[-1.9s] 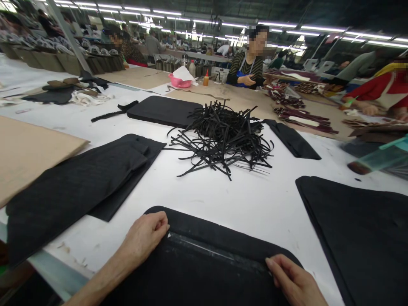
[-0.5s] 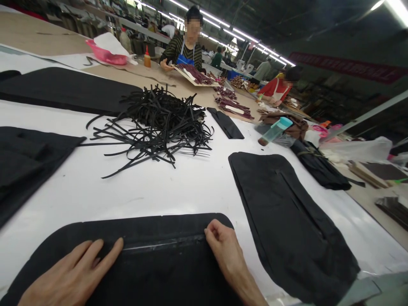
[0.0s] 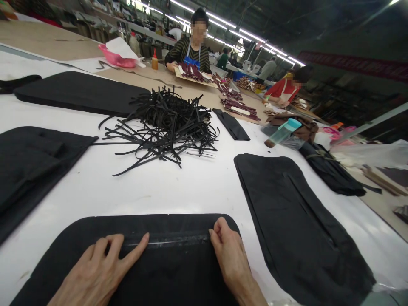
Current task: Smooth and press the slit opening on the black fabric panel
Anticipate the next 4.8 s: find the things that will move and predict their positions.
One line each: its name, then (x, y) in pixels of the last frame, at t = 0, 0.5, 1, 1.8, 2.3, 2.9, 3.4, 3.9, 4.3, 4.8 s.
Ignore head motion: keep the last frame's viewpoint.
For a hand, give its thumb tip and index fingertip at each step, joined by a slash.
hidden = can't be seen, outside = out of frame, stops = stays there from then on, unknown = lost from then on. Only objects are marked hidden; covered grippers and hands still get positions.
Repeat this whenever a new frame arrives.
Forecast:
black fabric panel with slit: (159, 274) (151, 277) (151, 279) (158, 275) (163, 268) (159, 277) (146, 277) (145, 277) (150, 286) (159, 296)
left hand: (102, 264)/(145, 237) (102, 265)/(147, 235) (104, 260)/(129, 237) (155, 254)/(183, 233) (120, 259)/(152, 239) (128, 256)/(157, 235) (121, 281)/(144, 256) (152, 292)/(171, 278) (141, 296)/(170, 279) (189, 252)/(198, 247)
right hand: (214, 231)/(217, 238) (182, 248)/(169, 237) (184, 246)/(174, 236) (203, 250)/(193, 232) (223, 248)/(214, 234) (216, 247)/(201, 233) (208, 245)/(193, 236) (179, 223)/(178, 224) (190, 214)/(188, 228) (199, 227)/(192, 234)

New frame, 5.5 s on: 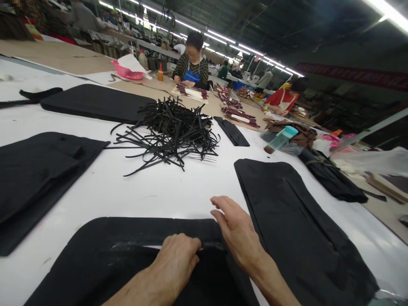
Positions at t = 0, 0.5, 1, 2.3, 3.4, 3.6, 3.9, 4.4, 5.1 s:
black fabric panel with slit: (163, 276) (154, 283) (150, 284) (156, 277) (153, 282) (155, 284) stops
left hand: (191, 256)/(196, 261) (161, 266)/(170, 271) (113, 253)/(122, 263) (110, 267)/(127, 260) (97, 289)/(134, 259) (105, 285)/(136, 256) (118, 284)/(146, 253) (141, 283)/(154, 257) (149, 279)/(175, 252)
right hand: (216, 211)/(208, 203) (207, 253)/(196, 253) (197, 256)/(180, 257) (152, 257)/(140, 253) (139, 264)/(128, 252) (151, 264)/(141, 254) (170, 261)/(162, 259) (183, 260)/(178, 263) (190, 268)/(183, 261)

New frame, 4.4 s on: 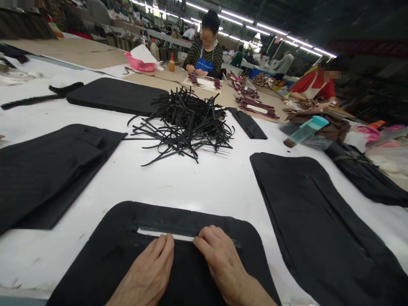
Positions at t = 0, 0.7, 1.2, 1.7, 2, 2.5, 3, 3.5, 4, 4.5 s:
black fabric panel with slit: (178, 268) (177, 268) (178, 267) (178, 266) (179, 266) (177, 263) (178, 264) (183, 265) (181, 259) (173, 258)
left hand: (161, 264)/(172, 242) (168, 262)/(191, 240) (192, 265)/(197, 247) (201, 261)/(218, 245) (219, 268)/(220, 252) (217, 263)/(232, 248) (216, 261)/(231, 250) (122, 238)/(146, 220) (120, 234)/(142, 215) (118, 230)/(133, 220)
right hand: (199, 249)/(195, 251) (206, 257)/(200, 249) (226, 259)/(217, 251) (243, 264)/(230, 250) (244, 263)/(231, 251) (244, 258)/(235, 251) (248, 260)/(235, 250) (251, 239)/(236, 222) (259, 232)/(249, 223) (218, 227)/(212, 231)

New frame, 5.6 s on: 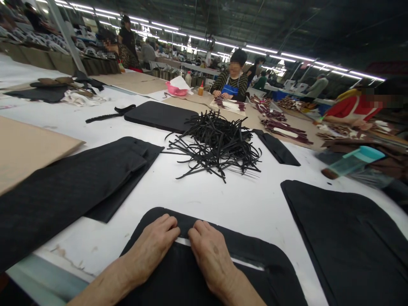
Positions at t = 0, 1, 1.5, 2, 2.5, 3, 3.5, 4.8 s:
black fabric panel with slit: (201, 279) (200, 276) (199, 276) (201, 277) (201, 277) (207, 281) (206, 277) (210, 276)
left hand: (176, 235)/(176, 245) (175, 227)/(177, 236) (175, 226)/(177, 232) (178, 244)/(204, 240) (163, 236)/(174, 233) (191, 249)/(205, 245) (183, 250)/(204, 243) (219, 259)/(229, 246)
right hand: (195, 239)/(191, 246) (212, 241)/(208, 247) (212, 238)/(209, 242) (213, 234)/(211, 240) (216, 239)/(212, 244) (213, 238)/(210, 242) (240, 252)/(239, 257) (245, 245)/(241, 248)

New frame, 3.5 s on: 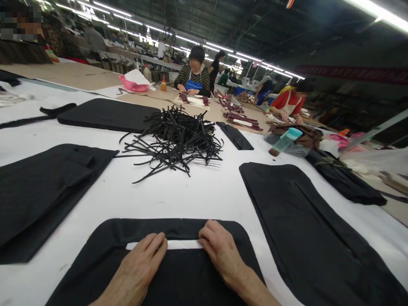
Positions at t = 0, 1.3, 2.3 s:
black fabric panel with slit: (169, 275) (172, 272) (174, 268)
left hand: (142, 257)/(168, 242) (183, 252)/(193, 236) (184, 254)/(197, 240)
right hand: (202, 238)/(200, 243) (205, 230)/(203, 234) (222, 236)/(219, 240)

